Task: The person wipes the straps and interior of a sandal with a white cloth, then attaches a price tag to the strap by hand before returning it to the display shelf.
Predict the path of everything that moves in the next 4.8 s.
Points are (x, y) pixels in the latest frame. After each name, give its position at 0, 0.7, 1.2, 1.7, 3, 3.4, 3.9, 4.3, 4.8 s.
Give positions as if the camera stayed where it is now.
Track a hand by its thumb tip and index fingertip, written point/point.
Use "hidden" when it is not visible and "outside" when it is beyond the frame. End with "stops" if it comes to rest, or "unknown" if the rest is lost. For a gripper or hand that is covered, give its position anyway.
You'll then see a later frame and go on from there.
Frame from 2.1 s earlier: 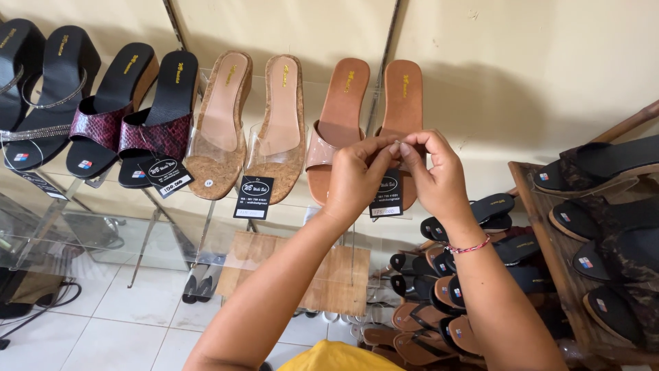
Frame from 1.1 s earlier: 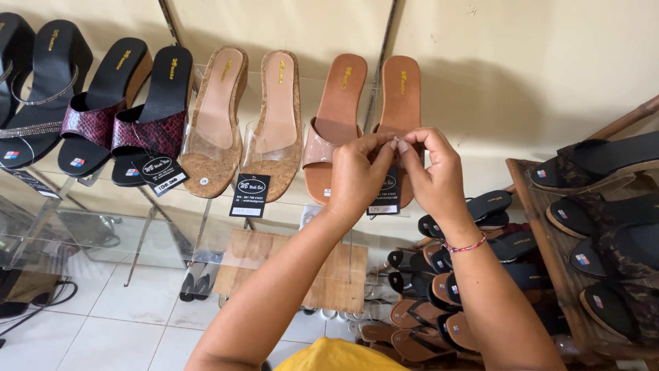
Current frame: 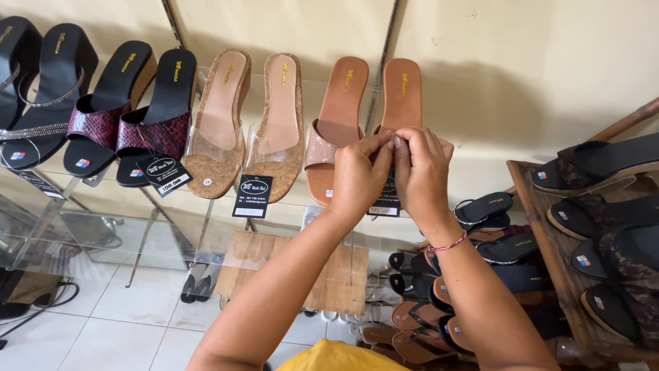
white cloth: hidden hidden hidden (312, 223) outside outside outside outside outside
black price tag with string: (386, 197) (399, 205) (399, 205) (399, 205) hidden hidden hidden hidden hidden
left hand: (390, 143)/(389, 133) (398, 128)/(392, 93) (349, 238)/(351, 224) (243, 325)/(240, 311) outside outside outside outside outside
right hand: (397, 140)/(397, 138) (426, 143)/(430, 126) (363, 268)/(362, 262) (319, 225)/(315, 211) outside outside outside outside outside

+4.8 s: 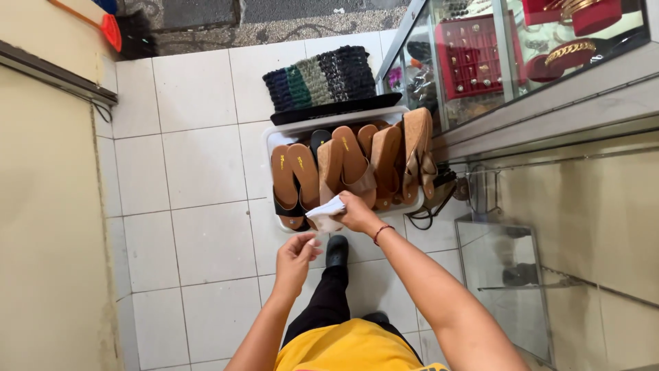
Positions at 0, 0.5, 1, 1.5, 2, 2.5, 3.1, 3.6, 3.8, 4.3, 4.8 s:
tan sandal with glossy beige strap: (329, 175) (322, 259) (385, 274) (441, 330) (465, 349) outside (514, 334) (513, 303) (515, 299) (524, 314) (536, 327)
white cloth: (326, 213) (357, 234) outside outside outside outside outside outside outside outside outside
left hand: (311, 241)/(315, 236) (324, 224)/(330, 204) (397, 327)/(412, 293) outside outside outside (526, 349)/(531, 366) (518, 317)/(504, 319) (538, 305)/(543, 320) (535, 333)/(534, 341) (538, 333)/(556, 362)
right hand: (331, 217)/(332, 206) (371, 224)/(352, 214) outside outside outside outside outside outside outside outside outside

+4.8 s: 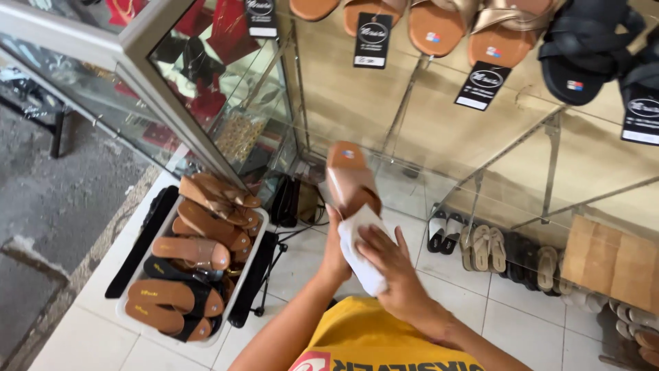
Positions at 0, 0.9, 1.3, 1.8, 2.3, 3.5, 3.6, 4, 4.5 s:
tan sandal with glossy beige strap: (353, 198) (374, 173) (373, 161) (378, 184) (341, 161) (317, 202) (329, 192) (321, 184) (323, 153)
white cloth: (362, 247) (398, 226) (398, 206) (408, 141) (407, 198) (334, 146) (341, 139) (371, 165) (325, 175)
left hand: (328, 209)/(364, 204) (352, 178)/(378, 181) (355, 169)/(390, 172) (374, 173)/(394, 183) (335, 148)/(358, 148) (332, 187)/(331, 173) (341, 195)/(331, 188) (315, 181)/(319, 165) (302, 148)/(328, 155)
right hand: (371, 276)/(360, 248) (401, 249)/(390, 226) (412, 227)/(400, 205) (412, 153)/(403, 136) (405, 210)/(403, 187) (332, 175)/(322, 156) (335, 164)/(325, 148) (361, 181)/(356, 156) (325, 186)/(322, 163)

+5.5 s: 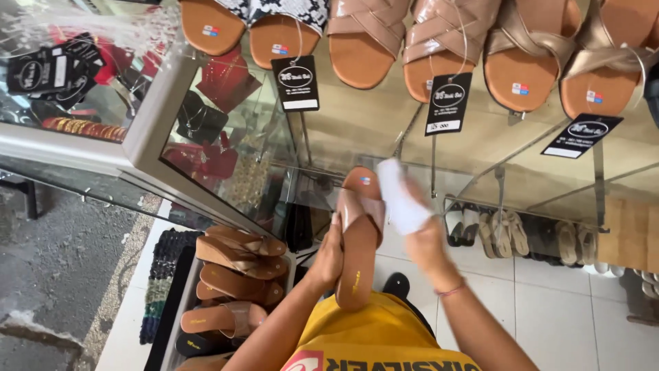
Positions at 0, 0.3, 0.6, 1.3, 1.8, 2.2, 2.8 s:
tan sandal with glossy beige strap: (359, 235) (342, 217) (368, 223) (374, 226) (372, 236) (378, 223) (376, 216)
white cloth: (402, 199) (365, 277) (368, 218) (422, 220) (434, 199) (380, 231) (378, 225)
left hand: (334, 220)/(344, 218) (317, 211)/(345, 213) (351, 215)/(356, 212) (353, 214)/(352, 208) (346, 222)/(359, 215) (354, 216)/(366, 218) (356, 214)/(374, 221)
right hand: (400, 214)/(399, 189) (369, 305)/(356, 277) (370, 234)/(364, 210) (416, 244)/(423, 218) (428, 211)/(428, 183) (377, 245)/(373, 227) (374, 228)/(369, 208)

